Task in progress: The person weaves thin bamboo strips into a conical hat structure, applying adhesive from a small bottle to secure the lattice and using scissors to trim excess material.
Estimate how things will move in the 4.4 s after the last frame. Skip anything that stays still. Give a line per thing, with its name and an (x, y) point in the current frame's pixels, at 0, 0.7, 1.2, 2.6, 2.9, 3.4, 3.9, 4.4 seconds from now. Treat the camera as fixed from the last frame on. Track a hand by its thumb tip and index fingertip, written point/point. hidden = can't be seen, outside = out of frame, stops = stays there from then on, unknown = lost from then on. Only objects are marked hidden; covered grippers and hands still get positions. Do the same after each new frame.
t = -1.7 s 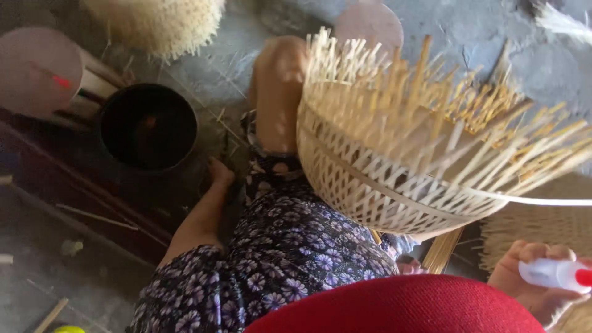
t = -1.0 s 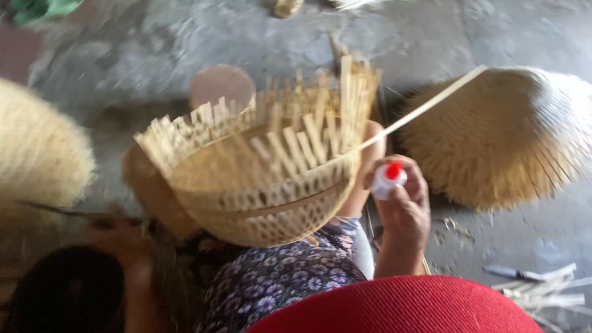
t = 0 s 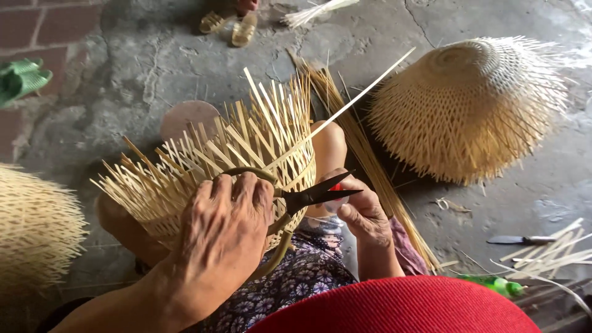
small glue bottle with red nozzle: (334, 197) (341, 202) (344, 201) (360, 200) (362, 200) (364, 203) (365, 202) (373, 188)
scissors with brass-colored handles: (289, 202) (301, 207) (308, 204) (332, 192) (333, 193) (335, 198) (334, 198) (342, 185)
left hand: (262, 205)/(257, 184) (267, 231)/(265, 206) (273, 229)/(270, 207) (294, 211)/(290, 190) (293, 219)/(292, 195) (292, 221)/(295, 194) (291, 213)/(289, 198) (307, 199)/(297, 189)
right hand: (344, 210)/(332, 186) (348, 212)/(333, 195) (352, 211)/(342, 193) (371, 206)/(356, 187) (373, 206)/(359, 190) (375, 210)/(363, 194) (376, 208)/(363, 195) (382, 194)/(372, 173)

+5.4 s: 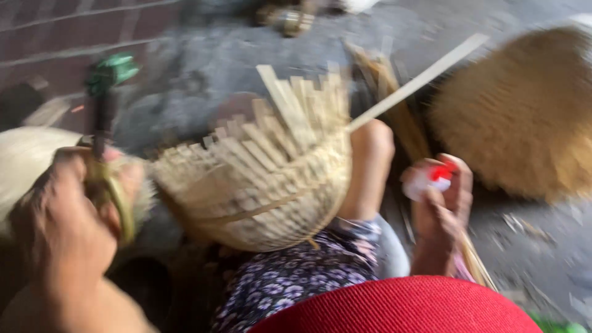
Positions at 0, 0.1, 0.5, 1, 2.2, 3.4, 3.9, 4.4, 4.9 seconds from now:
unfinished woven bamboo basket: (264, 180) (264, 180) (264, 180) (264, 180) (255, 172) stops
small glue bottle with red nozzle: (428, 181) (431, 176) (433, 170) (420, 174) (401, 170) (337, 175) (319, 183) (306, 184) (313, 186)
scissors with brass-colored handles: (100, 162) (44, 182) hidden hidden hidden hidden hidden hidden hidden
long thin bamboo strip: (398, 95) (398, 95) (398, 95) (398, 95) (390, 115) (389, 98) (387, 102) (391, 96) (391, 99)
left hand: (134, 168)/(103, 162) (83, 179)/(63, 188) (200, 225)/(192, 239) (223, 245)/(220, 253) (265, 191)/(243, 184) (270, 200)/(259, 179) (269, 197)/(261, 178) (274, 203)/(262, 180) (276, 204)/(259, 182)
right hand: (430, 191)/(447, 155) (435, 186)/(451, 159) (432, 175)/(439, 151) (432, 186)/(433, 165) (400, 175)/(409, 152) (345, 189)/(348, 155) (308, 195)/(309, 170) (307, 195)/(300, 172) (312, 197)/(307, 174)

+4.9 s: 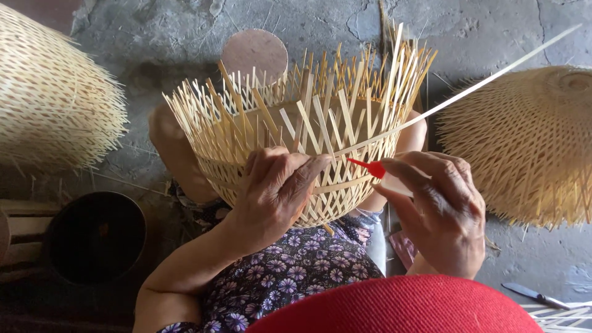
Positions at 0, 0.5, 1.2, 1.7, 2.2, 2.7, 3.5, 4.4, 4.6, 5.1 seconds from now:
unfinished woven bamboo basket: (298, 139) (296, 137) (295, 139) (293, 138) (290, 118) (297, 136) (293, 139) (299, 143) stops
small glue bottle with red nozzle: (391, 179) (370, 178) (377, 178) (492, 167) (429, 210) (409, 212) hidden hidden hidden hidden
long thin bamboo strip: (453, 100) (453, 95) (447, 102) (435, 108) (367, 121) (454, 100) (454, 129) (427, 114) stops
left hand: (315, 182)/(323, 157) (319, 182)/(321, 157) (314, 176)/(319, 159) (309, 172)/(320, 156) (296, 166)/(301, 157) (299, 173)/(314, 154) (301, 168)/(307, 153) (299, 142)/(289, 121) (299, 136)/(284, 107) (308, 145)/(300, 149)
right hand: (374, 188)/(385, 163) (360, 191)/(363, 166) (364, 187)/(371, 157) (477, 171)/(491, 150) (419, 194)/(431, 190) (430, 197)/(452, 198) (342, 165)/(357, 142) (337, 156)/(345, 145) stops

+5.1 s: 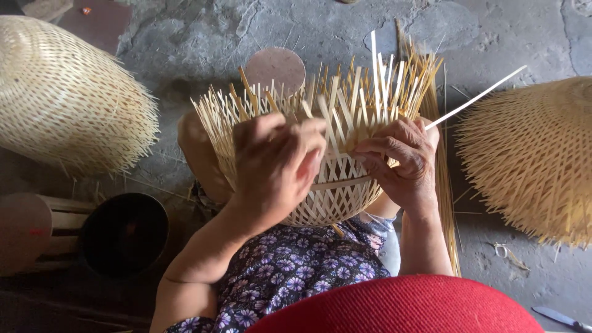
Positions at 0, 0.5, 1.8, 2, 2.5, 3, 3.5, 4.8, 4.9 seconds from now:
unfinished woven bamboo basket: (316, 143) (318, 144) (303, 135) (313, 132) (310, 147) (308, 146) (304, 144) (324, 143) (320, 145)
long thin bamboo strip: (444, 117) (448, 116) (466, 152) (481, 159) (471, 182) (473, 172) (469, 187) (439, 112) (436, 112)
left hand: (324, 143)/(316, 145) (337, 145)/(329, 133) (327, 160)/(337, 144) (337, 164)/(335, 152) (337, 166)/(331, 159) (342, 169)/(331, 162) (344, 167)/(328, 161) (318, 156)/(315, 144) (322, 154)/(323, 136)
right hand: (353, 157)/(359, 144) (357, 153)/(361, 143) (395, 144)/(409, 133) (366, 142)/(378, 117) (347, 160)/(363, 141) (353, 161)/(363, 159) (362, 168)/(370, 162) (371, 146)/(389, 143) (369, 146)/(390, 142)

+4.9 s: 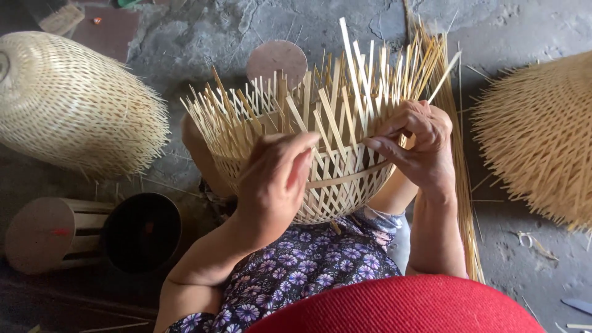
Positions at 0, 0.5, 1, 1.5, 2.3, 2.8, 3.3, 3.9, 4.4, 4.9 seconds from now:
long thin bamboo strip: (427, 102) (433, 104) (434, 107) (432, 107) (431, 106) (429, 106) (446, 112) (424, 115) (425, 114) (427, 118)
left hand: (312, 153)/(308, 135) (325, 150)/(314, 141) (328, 142)/(318, 122) (338, 145)/(328, 121) (333, 192)/(310, 153) (334, 217)/(320, 164) (334, 218)/(317, 162) (334, 215)/(318, 162) (324, 213)/(306, 156) (313, 198)/(290, 154)
right hand: (361, 141)/(382, 136) (363, 142)/(381, 138) (363, 146)/(378, 141) (360, 148)/(378, 142) (362, 145)/(380, 138) (364, 147)/(379, 143) (357, 146)/(345, 140) (353, 144)/(341, 126) (343, 148)/(326, 130) (350, 145)/(328, 129)

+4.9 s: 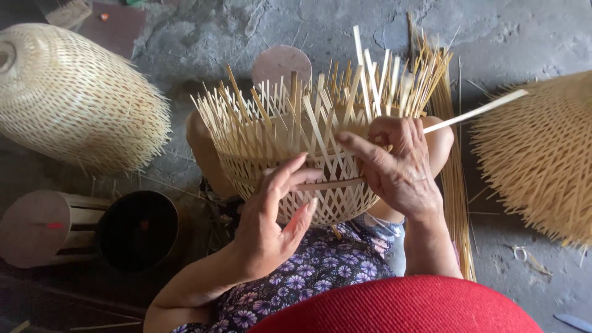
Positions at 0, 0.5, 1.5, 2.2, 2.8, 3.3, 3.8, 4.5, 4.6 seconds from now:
long thin bamboo strip: (435, 128) (443, 122) (432, 128) (434, 124) (439, 128) (453, 128) (474, 151) (453, 133) (455, 140)
left hand: (319, 201)/(301, 155) (312, 146)/(306, 126) (295, 174)/(273, 150) (294, 211)/(271, 167) (294, 207)/(284, 165) (217, 158)/(195, 134) (230, 161)/(209, 139) (319, 250)/(299, 193) (321, 257)/(301, 195)
right hand: (357, 151)/(338, 134) (351, 162)/(333, 150) (357, 150)/(343, 147) (375, 149)/(363, 150) (375, 157)/(367, 150) (422, 149)/(421, 132) (419, 163)/(430, 136) (414, 155)/(422, 134) (414, 156)/(421, 135)

